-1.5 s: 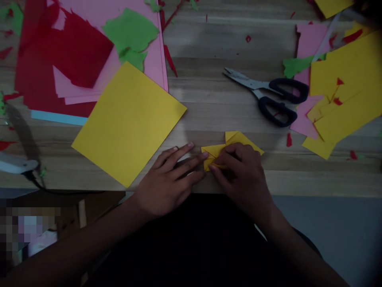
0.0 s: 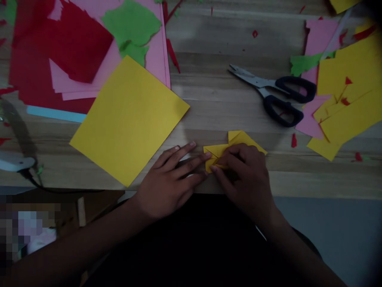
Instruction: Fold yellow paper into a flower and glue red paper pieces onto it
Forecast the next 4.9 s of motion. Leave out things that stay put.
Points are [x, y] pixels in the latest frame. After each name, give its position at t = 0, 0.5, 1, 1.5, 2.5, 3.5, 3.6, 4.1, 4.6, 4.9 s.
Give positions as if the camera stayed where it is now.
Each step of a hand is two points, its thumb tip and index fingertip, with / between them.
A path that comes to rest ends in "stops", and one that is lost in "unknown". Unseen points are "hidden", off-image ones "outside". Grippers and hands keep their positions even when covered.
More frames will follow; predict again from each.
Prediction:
folded yellow paper piece: [232, 146] [232, 146] [233, 146] [232, 146] [235, 150] [221, 188] [224, 181] outside [216, 5] [211, 2]
left hand: [194, 182]/[204, 176] [194, 181]/[204, 175] [193, 182]/[206, 175] [192, 182]/[206, 174] [203, 185]/[213, 171] [194, 200]/[199, 202] [192, 175]/[192, 177] outside [205, 41]/[195, 69] [198, 21]/[193, 60]
right hand: [216, 165]/[220, 167] [216, 164]/[219, 166] [217, 164]/[219, 166] [217, 163]/[221, 168] [224, 185]/[223, 166] [235, 214]/[238, 206] [307, 210]/[301, 181] outside/[210, 12] [210, 22]/[210, 45] [213, 22]/[210, 46]

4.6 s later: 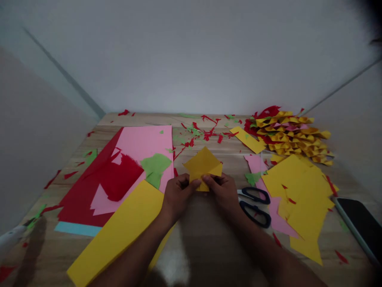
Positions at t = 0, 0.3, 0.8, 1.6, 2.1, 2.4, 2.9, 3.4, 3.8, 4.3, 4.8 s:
folded yellow paper piece: [204, 167] [201, 168] [206, 167] [199, 161] [200, 162] [197, 162] [189, 161] [207, 172] [212, 175] [215, 170] [206, 165]
left hand: [201, 181]/[196, 189] [197, 177]/[194, 188] [201, 181]/[201, 183] [199, 175]/[198, 184] [193, 174]/[192, 184] [195, 176]/[189, 175] [194, 177]/[200, 173] [203, 186]/[203, 189] [201, 183]/[201, 179] [194, 179]/[204, 177] [196, 178]/[192, 170]
right hand: [202, 178]/[203, 179] [203, 179]/[203, 182] [201, 179]/[205, 184] [205, 173]/[206, 183] [209, 173]/[207, 185] [204, 179]/[209, 180] [196, 188]/[189, 175] [211, 177]/[210, 175] [210, 176]/[212, 185] [203, 178]/[205, 181] [209, 179]/[220, 167]

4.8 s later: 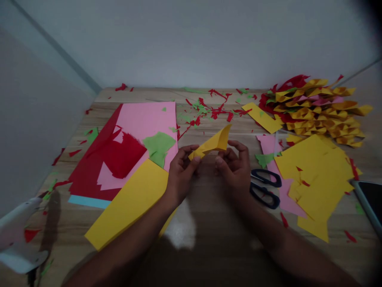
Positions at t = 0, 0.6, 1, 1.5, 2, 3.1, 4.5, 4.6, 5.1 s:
folded yellow paper piece: [213, 143] [210, 149] [212, 153] [212, 154] [207, 152] [212, 153] [207, 151] [206, 151] [218, 165]
left hand: [201, 157]/[197, 149] [199, 154]/[195, 148] [202, 157]/[200, 152] [206, 162]/[204, 153] [203, 161]/[199, 149] [202, 162]/[205, 158] [202, 156]/[202, 164] [202, 157]/[202, 162] [210, 163]/[206, 174]
right hand: [217, 158]/[228, 146] [208, 160]/[212, 156] [210, 161]/[212, 154] [213, 160]/[215, 157] [208, 163]/[218, 165] [221, 159]/[221, 164] [213, 158]/[216, 159] [212, 158]/[218, 152] [209, 160]/[213, 166]

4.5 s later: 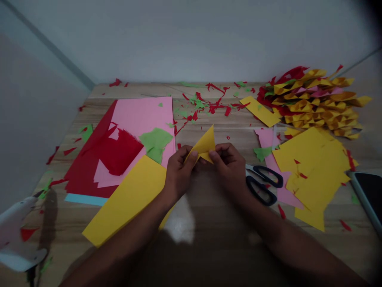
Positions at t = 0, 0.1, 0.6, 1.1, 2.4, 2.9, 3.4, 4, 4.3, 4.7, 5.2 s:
folded yellow paper piece: [204, 146] [204, 146] [215, 160] [209, 160] [199, 153] [204, 159] [209, 166] [202, 148] [205, 150] [224, 202] [222, 226]
left hand: [199, 151]/[199, 159] [199, 152]/[199, 158] [207, 158]/[203, 169] [200, 159]/[197, 170] [190, 154]/[189, 165] unknown
right hand: [210, 153]/[214, 154] [210, 153]/[215, 146] [207, 155]/[210, 161] [232, 143]/[219, 145] [200, 163]/[200, 177] unknown

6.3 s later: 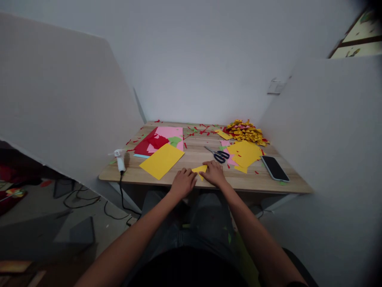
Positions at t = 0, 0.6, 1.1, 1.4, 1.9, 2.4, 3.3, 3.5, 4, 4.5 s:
left hand: [196, 179]/[196, 175] [194, 171]/[196, 170] [202, 165]/[200, 168] [201, 165]/[201, 168] [201, 164]/[200, 168] [202, 166]/[200, 170] [204, 167]/[202, 168] [203, 165]/[203, 166] [202, 165]/[201, 167] [201, 165]/[200, 163]
right hand: [201, 172]/[204, 164] [200, 169]/[203, 169] [202, 166]/[204, 166] [203, 167]/[202, 167] [207, 165]/[202, 165] [202, 167]/[203, 171] stops

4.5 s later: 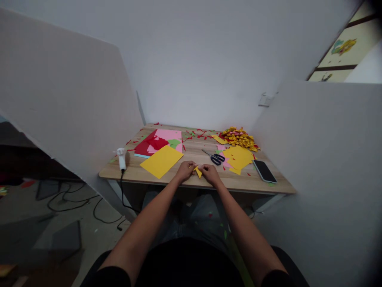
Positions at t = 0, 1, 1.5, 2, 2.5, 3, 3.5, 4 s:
left hand: [199, 166]/[198, 165] [198, 164]/[198, 163] [200, 166]/[199, 168] [198, 167]/[202, 165] [195, 176]/[197, 176] [193, 177]/[198, 174] stops
right hand: [198, 167]/[200, 169] [203, 163]/[202, 165] [200, 165]/[202, 169] [199, 167]/[201, 170] [202, 173]/[202, 174] [202, 173]/[203, 174] [203, 173]/[202, 176] [205, 179]/[201, 175]

